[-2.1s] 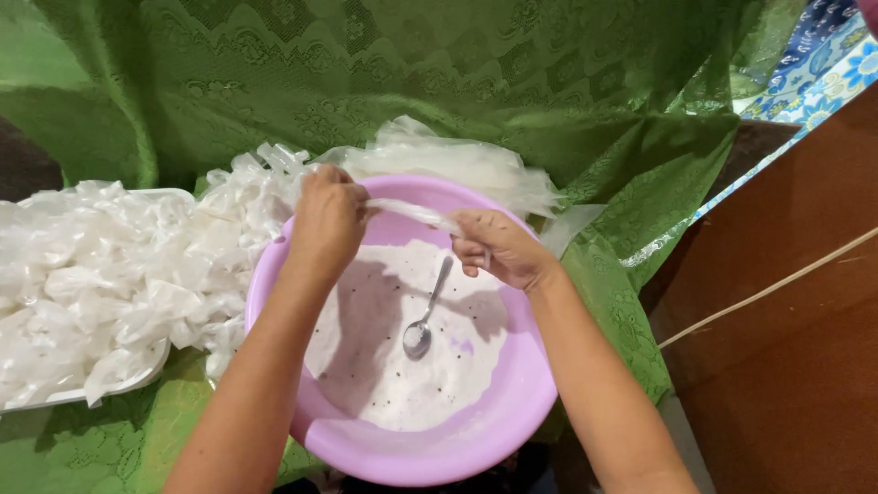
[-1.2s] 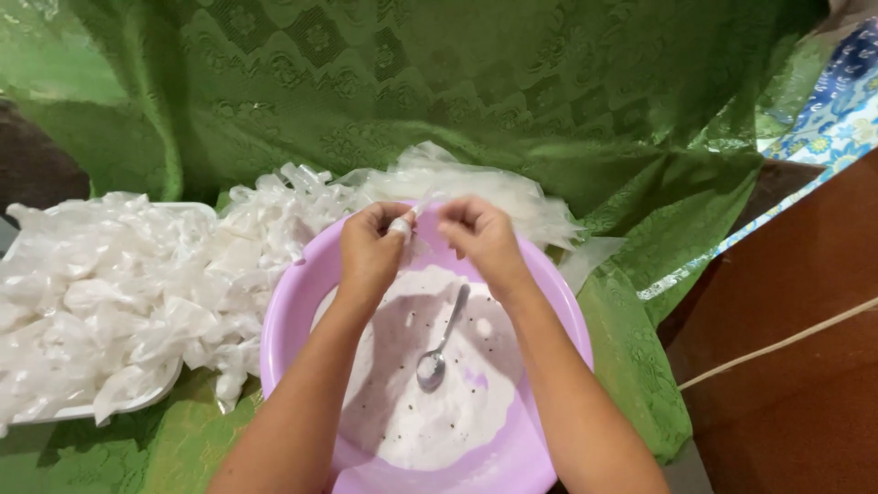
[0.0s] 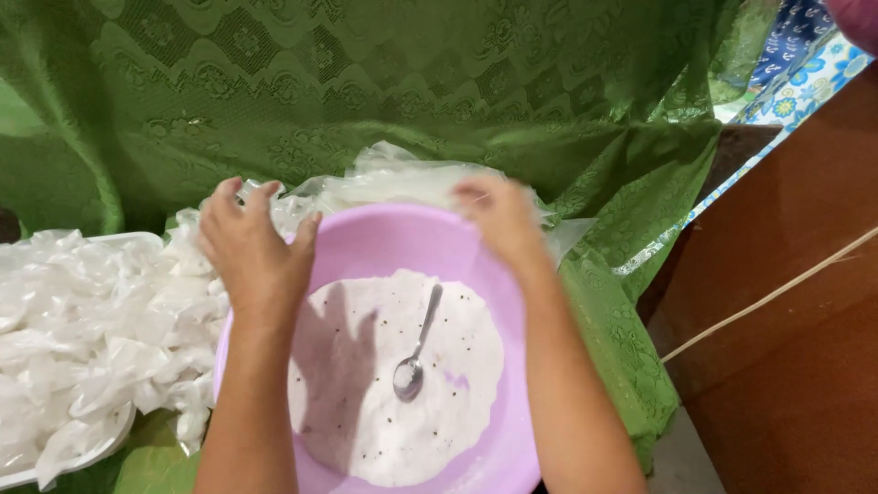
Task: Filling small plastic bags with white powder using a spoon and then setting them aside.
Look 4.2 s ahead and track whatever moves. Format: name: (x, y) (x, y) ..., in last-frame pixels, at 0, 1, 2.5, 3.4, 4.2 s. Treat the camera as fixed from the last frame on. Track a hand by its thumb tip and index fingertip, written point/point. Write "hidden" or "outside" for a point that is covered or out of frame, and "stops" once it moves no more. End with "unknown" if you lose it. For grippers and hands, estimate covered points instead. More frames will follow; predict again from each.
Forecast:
metal spoon: (420, 346) (420, 346) (421, 356) (470, 228) (475, 165)
small clear plastic bag: hidden (356, 253) (332, 268) (371, 286) (385, 295)
left hand: (314, 225)/(276, 191) (357, 213)/(380, 225) (338, 222)/(316, 213) (370, 235)/(375, 229) (403, 263)/(405, 264)
right hand: (463, 209)/(448, 193) (386, 301)/(371, 298) (412, 306)/(429, 267) (498, 183)/(487, 190) (512, 112)/(503, 121)

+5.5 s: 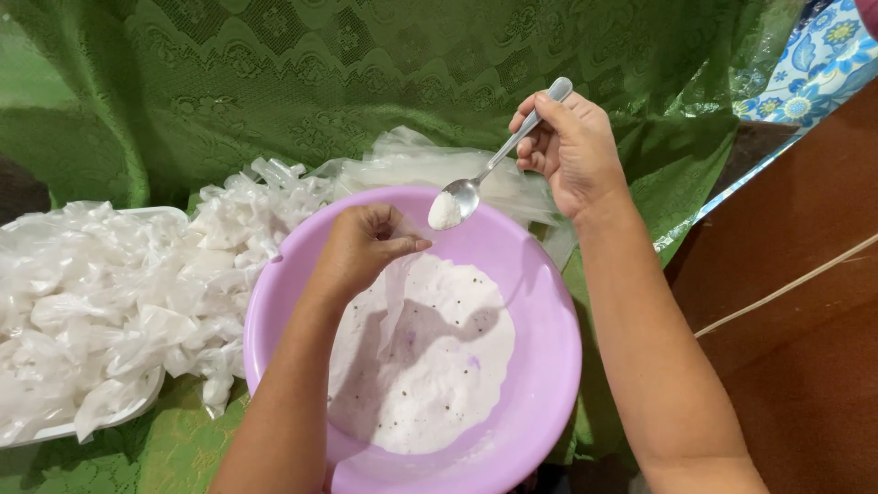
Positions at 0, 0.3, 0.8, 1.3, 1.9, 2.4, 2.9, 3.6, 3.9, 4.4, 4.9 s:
metal spoon: (499, 155) (495, 162) (459, 157) (440, 236) (479, 181) (476, 152) (419, 238) (449, 147) (463, 319) (435, 358) (435, 358)
small clear plastic bag: (399, 274) (399, 274) (405, 278) (375, 272) (386, 278) (388, 279) (382, 271) (380, 271) (393, 271) (420, 237) (399, 217)
left hand: (428, 245)/(413, 245) (430, 255)/(416, 243) (426, 253)/(415, 242) (386, 237)/(380, 220) (394, 260)/(393, 237) (407, 244)/(402, 238) (389, 241)/(388, 225) (395, 236)/(386, 235) (397, 240)/(394, 224) (421, 250)/(414, 215) (424, 235)/(425, 226)
right hand: (534, 98)/(526, 110) (532, 103)/(519, 116) (479, 99)/(469, 116) (456, 200)/(450, 205) (527, 148)/(513, 150) (522, 107)/(503, 114) (436, 216)/(429, 219) (488, 100)/(466, 109) (426, 235)/(422, 216) (416, 190)/(414, 187) (415, 163)/(419, 171)

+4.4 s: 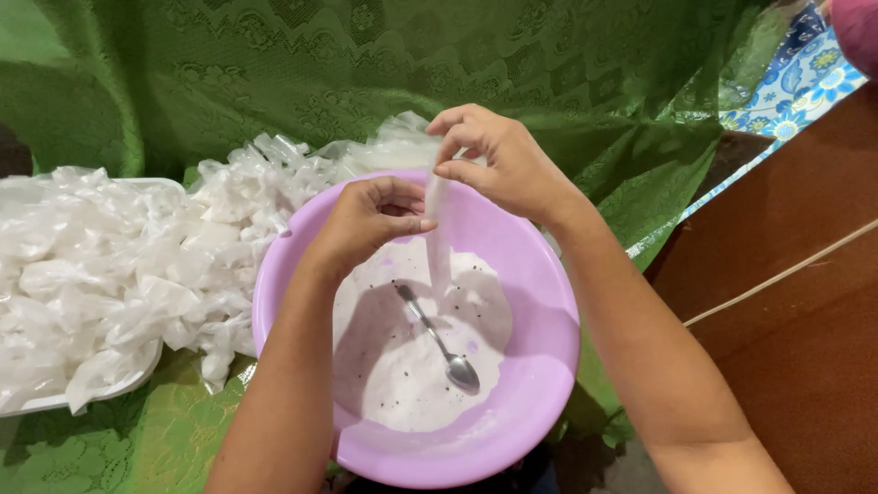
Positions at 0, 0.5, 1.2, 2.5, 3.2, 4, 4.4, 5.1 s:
small clear plastic bag: (438, 220) (422, 197) (444, 185) (409, 192) hidden hidden hidden hidden
small clear plastic bag: (572, 226) (572, 226) (572, 226) (572, 226) (572, 226) (573, 221) (504, 231) (396, 222)
left hand: (436, 233)/(429, 199) (441, 218)/(441, 210) (439, 233)/(426, 232) (406, 203)/(408, 195) (293, 162)/(265, 144) (385, 182)/(372, 162) (480, 261)/(495, 187) (397, 163)/(414, 182)
right hand: (440, 172)/(438, 169) (446, 143)/(450, 151) (419, 177)/(411, 186) (407, 214)/(405, 209) (403, 226)/(404, 222) (577, 230)/(578, 222) (486, 226)/(483, 226) (418, 319)/(422, 309)

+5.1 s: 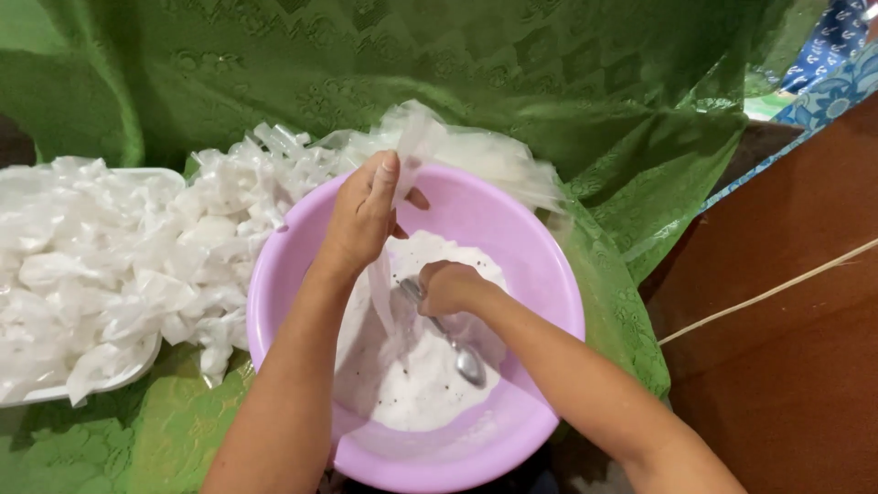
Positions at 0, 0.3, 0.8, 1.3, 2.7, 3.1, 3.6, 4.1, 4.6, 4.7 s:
metal spoon: (444, 332) (442, 310) (446, 243) (487, 196) (425, 213) (447, 188) (492, 74) (441, 237) (518, 121) (523, 79)
small clear plastic bag: (394, 220) (383, 226) (377, 225) (396, 213) (382, 195) (393, 211) (396, 208) (388, 200) (392, 213) (394, 210)
left hand: (398, 154)/(417, 174) (387, 145)/(405, 152) (381, 183)/(389, 177) (410, 202)/(398, 172) (393, 185)/(380, 144) (408, 203)/(401, 164) (412, 196)/(403, 165) (402, 193)/(394, 154) (408, 203)/(407, 168) (409, 205)/(407, 169)
right hand: (422, 311)/(426, 301) (426, 289)/(420, 278) (460, 207)/(452, 218) (519, 159)/(503, 166) (446, 186)/(439, 188) (481, 161)/(471, 163) (549, 16)/(531, 26) (457, 203)/(450, 208) (565, 78)/(545, 83) (584, 29)/(565, 35)

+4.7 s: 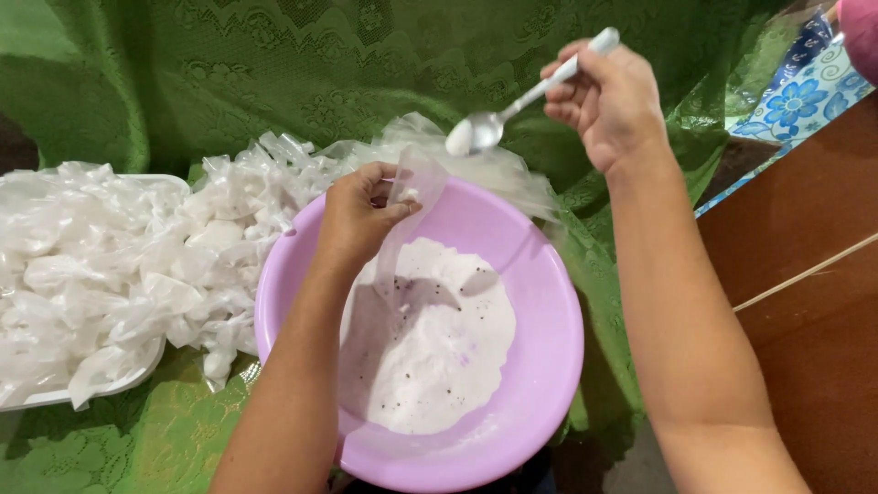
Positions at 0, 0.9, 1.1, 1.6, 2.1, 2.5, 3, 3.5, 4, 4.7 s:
metal spoon: (530, 95) (426, 325) stops
small clear plastic bag: (405, 217) (408, 204) (423, 200) (442, 204) (456, 161) (444, 194) (439, 196) (418, 217) (414, 198) (280, 140)
left hand: (417, 213)/(415, 179) (430, 211)/(421, 186) (436, 236)/(430, 199) (404, 228)/(397, 176) (443, 204)/(448, 217) (441, 225)/(436, 225) (403, 207)/(396, 210) (427, 215)/(433, 212) (403, 203)/(405, 195) (303, 136)/(286, 147)
right hand: (585, 50)/(567, 55) (428, 159)/(426, 169) (449, 146)/(444, 153) (454, 150)/(459, 152) (495, 101)/(495, 106) (414, 194)/(416, 192) (472, 179)/(477, 185) (433, 210)/(435, 205) (406, 223)/(414, 211) (401, 241)/(400, 231)

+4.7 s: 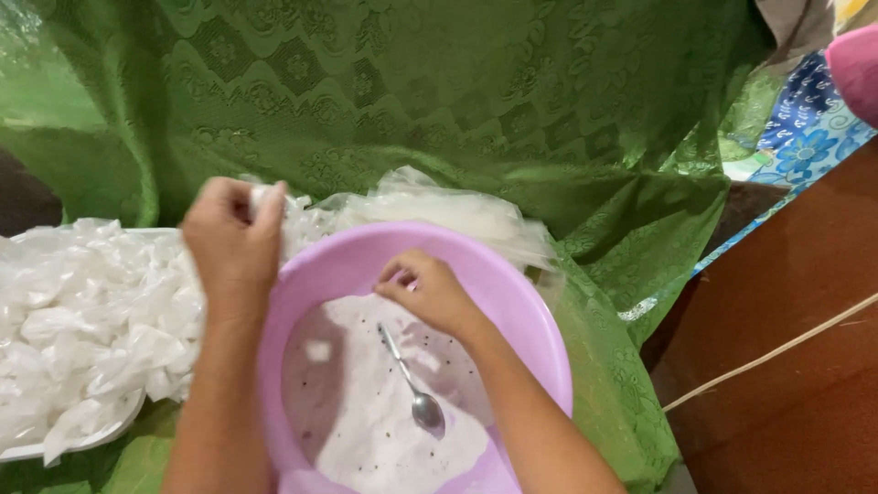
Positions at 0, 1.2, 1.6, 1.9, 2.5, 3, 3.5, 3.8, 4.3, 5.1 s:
metal spoon: (410, 380) (410, 380) (410, 380) (410, 380) (410, 380) (410, 380) (410, 380) (410, 380) (410, 380) (411, 356)
small clear plastic bag: hidden (408, 182) (429, 180) (423, 159) (422, 173) (386, 158) (458, 145) (370, 280) (390, 277) (360, 292)
left hand: (283, 197)/(267, 207) (342, 234)/(332, 225) (367, 242)/(352, 214) (369, 234)/(352, 207) (379, 197)/(373, 192) (387, 190)/(377, 185) (359, 193)/(340, 171) (398, 229)/(412, 244) (384, 251)/(382, 245) (368, 259)/(350, 234)
right hand: (377, 295)/(378, 285) (427, 171)/(428, 170) (444, 169)/(442, 168) (434, 154)/(437, 145) (441, 199)/(446, 197) (395, 144)/(397, 140) (478, 101)/(484, 96) (371, 317)/(360, 313) (408, 386)/(380, 386) (390, 313)/(396, 322)

